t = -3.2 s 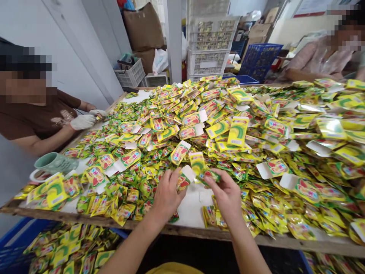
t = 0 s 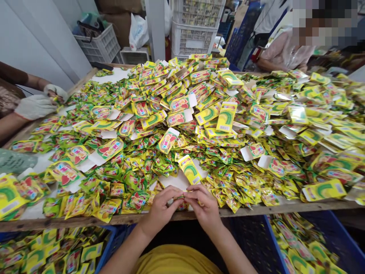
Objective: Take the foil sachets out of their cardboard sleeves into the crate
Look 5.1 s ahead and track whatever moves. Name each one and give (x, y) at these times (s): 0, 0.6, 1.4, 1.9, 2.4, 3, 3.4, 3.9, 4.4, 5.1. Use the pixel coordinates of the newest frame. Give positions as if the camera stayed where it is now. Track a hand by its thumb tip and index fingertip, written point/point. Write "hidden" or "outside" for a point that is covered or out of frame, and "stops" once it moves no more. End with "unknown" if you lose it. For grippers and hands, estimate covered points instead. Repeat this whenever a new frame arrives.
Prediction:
yellow cardboard sleeve: (181, 199) (84, 269) hidden hidden hidden hidden hidden hidden hidden hidden
yellow cardboard sleeve: (190, 170) (190, 170) (181, 175) (174, 185) (174, 192) (177, 199) (179, 200) stops
bunch of foil sachets: hidden hidden (206, 193) (199, 189) (199, 190) (205, 181) (182, 190) (181, 189) hidden hidden
left hand: (182, 200)/(187, 194) (95, 248)/(104, 233) (185, 184)/(184, 168) (181, 195)/(174, 170) (181, 193)/(179, 182) (182, 196)/(182, 189) (185, 199)/(185, 192) (185, 197)/(185, 193) (186, 200)/(186, 189) (181, 191)/(182, 187)
right hand: (191, 196)/(186, 196) (196, 172)/(194, 168) (205, 194)/(199, 193) (206, 193)/(196, 186) (196, 195)/(193, 186) (199, 184)/(200, 178) (190, 189)/(183, 191) (185, 190)/(182, 194) (183, 198)/(182, 200) (187, 189)/(184, 187)

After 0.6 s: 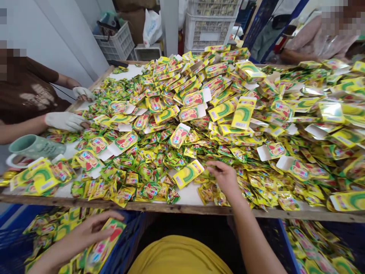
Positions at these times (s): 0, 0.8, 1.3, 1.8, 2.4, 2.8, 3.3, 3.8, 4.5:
yellow cardboard sleeve: (188, 174) (192, 169) (184, 178) (185, 185) (189, 192) (191, 192) stops
bunch of foil sachets: hidden (216, 190) (209, 185) (209, 187) (216, 178) (192, 185) (191, 184) hidden hidden
left hand: (113, 228)/(120, 217) (194, 180)/(194, 164) (191, 190)/(185, 165) (191, 188)/(189, 177) (193, 191)/(192, 184) (195, 194)/(195, 188) (195, 192)/(195, 188) (196, 195)/(197, 185) (191, 186)/(193, 182)
right hand: (206, 168)/(205, 164) (216, 191)/(210, 190) (216, 191)/(206, 182) (206, 191)/(202, 183) (210, 181)/(212, 175) (201, 185)/(194, 186) (195, 185)/(193, 189) (193, 193)/(192, 194) (199, 184)/(195, 182)

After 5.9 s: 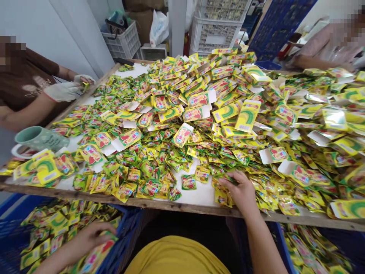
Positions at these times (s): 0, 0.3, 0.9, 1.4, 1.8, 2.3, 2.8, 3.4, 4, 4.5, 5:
yellow cardboard sleeve: (183, 135) (183, 135) (183, 135) (187, 133) (200, 178) (201, 190) (191, 194) (193, 193) (195, 192) (198, 195) (165, 212)
bunch of foil sachets: (202, 174) (201, 172) (202, 180) (198, 183) (215, 173) (203, 182) (190, 182) hidden hidden hidden hidden
green foil sachet: (189, 182) (189, 182) (182, 181) (178, 181) stops
left hand: (114, 236)/(115, 237) (87, 241)/(88, 243) (188, 190)/(188, 194) (190, 146)/(183, 126) (200, 187)/(200, 166) (205, 188)/(203, 183) (192, 185)/(194, 184) (191, 186)/(198, 182) (193, 185)/(195, 180) (194, 195)/(200, 191) (165, 206)/(172, 196)
right hand: (217, 175)/(222, 177) (200, 172)/(203, 172) (201, 178)/(207, 175) (200, 181)/(201, 181) (212, 170)/(210, 167) (208, 180)/(202, 180) (196, 183)/(189, 182) (201, 187)/(198, 182) (198, 186)/(196, 182) (204, 194)/(199, 190) (218, 157)/(219, 159)

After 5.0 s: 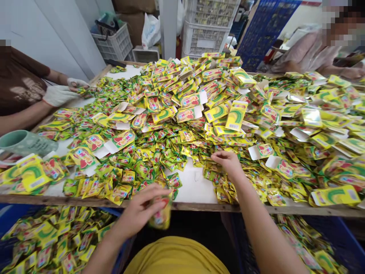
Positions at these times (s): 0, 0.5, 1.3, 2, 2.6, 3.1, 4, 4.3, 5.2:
yellow cardboard sleeve: hidden hidden hidden (208, 143) (197, 174) (193, 172) (193, 180) (189, 186) (188, 189)
bunch of foil sachets: hidden (204, 171) (205, 180) (203, 190) (201, 189) (205, 165) (194, 173) hidden hidden
right hand: (211, 157)/(212, 158) (204, 163)/(204, 162) (207, 178)/(208, 176) (206, 193)/(204, 188) (199, 186)/(199, 182) (207, 165)/(208, 161) (199, 173)/(191, 168) (190, 183)/(190, 183) (191, 191)/(191, 187)

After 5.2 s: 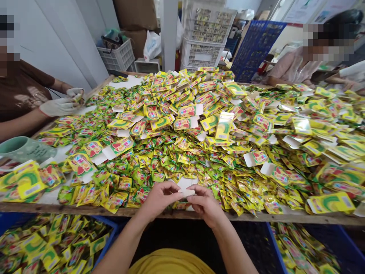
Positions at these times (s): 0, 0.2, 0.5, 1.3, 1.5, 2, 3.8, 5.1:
bunch of foil sachets: hidden hidden hidden hidden hidden hidden (206, 170) (194, 209)
left hand: (182, 194)/(181, 194) (182, 185)/(179, 184) (177, 182)/(180, 179) (180, 200)/(183, 193) (178, 202)/(183, 195) (182, 195)/(186, 195) (65, 226)/(65, 224) (219, 151)/(218, 144)
right hand: (187, 197)/(187, 193) (184, 186)/(182, 183) (183, 185)/(183, 182) (187, 194)/(184, 192) (187, 199)/(182, 196) (187, 195)/(184, 195) (201, 167)/(203, 170) (201, 210)/(193, 206)

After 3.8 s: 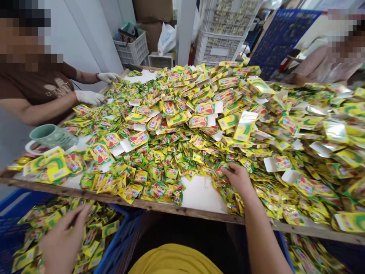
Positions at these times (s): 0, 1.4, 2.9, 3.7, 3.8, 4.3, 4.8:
yellow cardboard sleeve: (245, 126) (248, 127) (203, 197) (207, 197) (204, 199) (182, 207) hidden
bunch of foil sachets: (221, 170) (208, 209) hidden hidden hidden hidden hidden
bunch of foil sachets: hidden hidden hidden hidden hidden (234, 196) (201, 170)
left hand: (87, 210)/(87, 209) (238, 152)/(237, 144) (204, 198)/(209, 192) (201, 198)/(208, 194) (201, 199)/(210, 194) (182, 197)/(185, 190) (102, 229)/(101, 231)
right hand: (216, 166)/(218, 169) (215, 210)/(207, 205) (208, 195)/(207, 194) (221, 198)/(213, 189) (230, 196)/(222, 186) (236, 186)/(231, 180) (202, 171)/(201, 166)

